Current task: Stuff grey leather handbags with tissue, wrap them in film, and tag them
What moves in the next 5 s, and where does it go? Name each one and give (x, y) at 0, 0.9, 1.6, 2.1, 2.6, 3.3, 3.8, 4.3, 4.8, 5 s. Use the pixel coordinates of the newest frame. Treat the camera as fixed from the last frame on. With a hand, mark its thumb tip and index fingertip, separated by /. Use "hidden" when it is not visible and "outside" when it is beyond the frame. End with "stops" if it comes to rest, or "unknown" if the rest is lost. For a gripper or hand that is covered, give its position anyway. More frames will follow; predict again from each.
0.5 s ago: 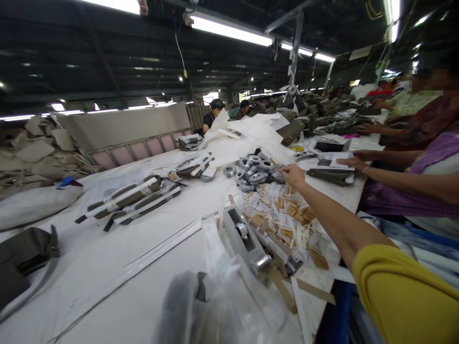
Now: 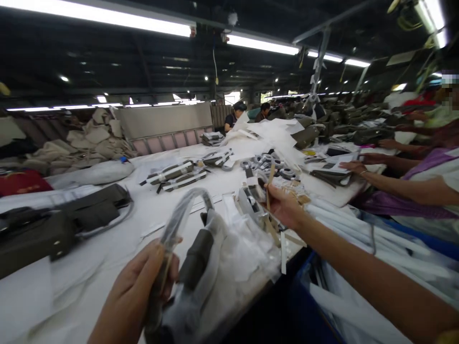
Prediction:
grey leather handbag: hidden outside (166, 338) (168, 337) (163, 337) outside outside outside (177, 343) outside
small cardboard strip: (270, 182) (201, 236) (192, 255) (177, 243) (167, 242) (176, 245) (176, 240) (169, 246) (171, 247) (165, 250)
right hand: (268, 186)/(266, 187) (190, 257)/(185, 254) (196, 264)/(196, 268) (182, 239)/(182, 251) (183, 237)/(185, 248) (184, 254)/(181, 244) (184, 243)/(183, 252) (169, 252)/(183, 254) (170, 258)/(178, 261) (174, 260)/(178, 265)

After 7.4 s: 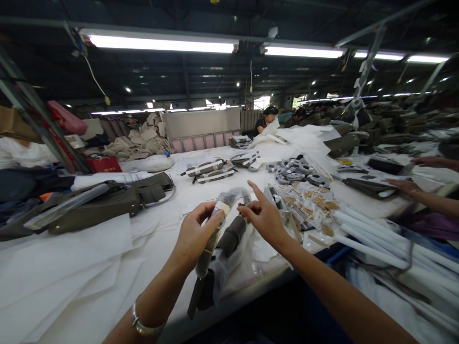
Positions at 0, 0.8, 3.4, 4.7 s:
grey leather handbag: (219, 250) (220, 249) (228, 235) (228, 235)
small cardboard strip: (222, 207) (219, 207) (235, 209) hidden
brown hang tag with string: hidden hidden (314, 180) (282, 315)
left hand: (223, 211)/(223, 206) (208, 211)/(212, 207) (269, 264)/(262, 247) (266, 263)/(262, 260)
right hand: (237, 208)/(247, 182) (248, 228)/(242, 211) (311, 177)/(307, 181) (277, 307)/(267, 285)

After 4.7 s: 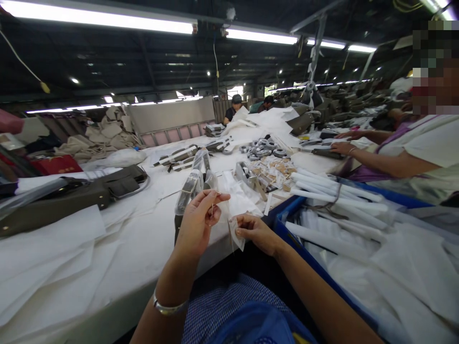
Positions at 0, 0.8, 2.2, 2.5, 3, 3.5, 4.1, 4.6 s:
grey leather handbag: (192, 191) (192, 191) (192, 191) (192, 191) (192, 191) (192, 191) (192, 191) (191, 213)
brown hang tag with string: (237, 232) (230, 239) (206, 213) (205, 211) (179, 203) (174, 212) (160, 224) (190, 246)
left hand: (218, 193)/(218, 195) (200, 210)/(205, 213) (173, 202)/(178, 198) (154, 209)/(152, 195) (173, 210)/(169, 189) (176, 206)/(162, 182) (147, 231)/(129, 218) (183, 273)/(180, 259)
right hand: (236, 232)/(231, 224) (220, 221)/(220, 227) (193, 205)/(193, 200) (202, 214)/(203, 209) (180, 206)/(173, 187) (182, 207)/(165, 177) (193, 208)/(191, 196) (193, 226)/(190, 212)

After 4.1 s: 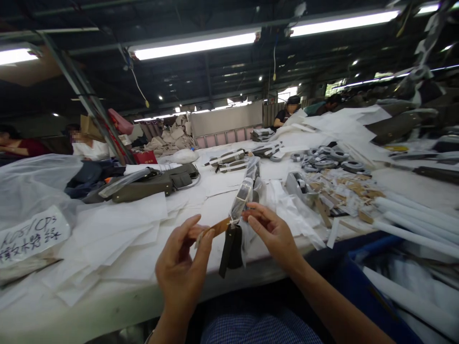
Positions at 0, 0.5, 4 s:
grey leather handbag: (239, 220) (240, 222) (231, 147)
grey leather handbag: (142, 187) (142, 187) (167, 147)
brown hang tag with string: (218, 228) (237, 257) hidden
left hand: (208, 234)/(196, 217) (228, 284)/(227, 268) (126, 138)/(138, 134)
right hand: (249, 219)/(246, 206) (242, 236)/(240, 220) (239, 212)/(233, 210)

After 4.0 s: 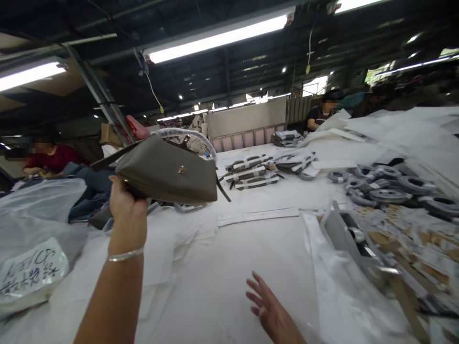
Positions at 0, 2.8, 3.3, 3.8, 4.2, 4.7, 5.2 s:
grey leather handbag: (171, 172) (277, 269) (231, 287) (230, 293) (251, 300) (251, 290) (250, 312)
white tissue sheet: hidden hidden hidden hidden (120, 283) (126, 272) (209, 273)

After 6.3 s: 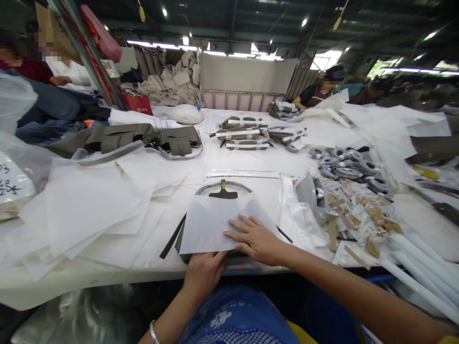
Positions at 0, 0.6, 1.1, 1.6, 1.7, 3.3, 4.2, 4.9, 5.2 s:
white tissue sheet: (219, 225) (222, 224) (224, 226) (228, 227) (228, 227) (224, 202) (224, 211) (231, 216) (232, 220)
left hand: (222, 255)/(231, 242) (223, 257)/(229, 247) (226, 258)/(233, 247) (220, 232)/(225, 219) (220, 232)/(225, 219) unknown
right hand: (234, 246)/(225, 233) (229, 240)/(217, 227) (230, 242)/(219, 228) (233, 240)/(227, 230) (234, 240)/(227, 231) (239, 215)/(233, 209) (232, 212)/(240, 215) (232, 210)/(240, 209) (229, 190)/(230, 184)

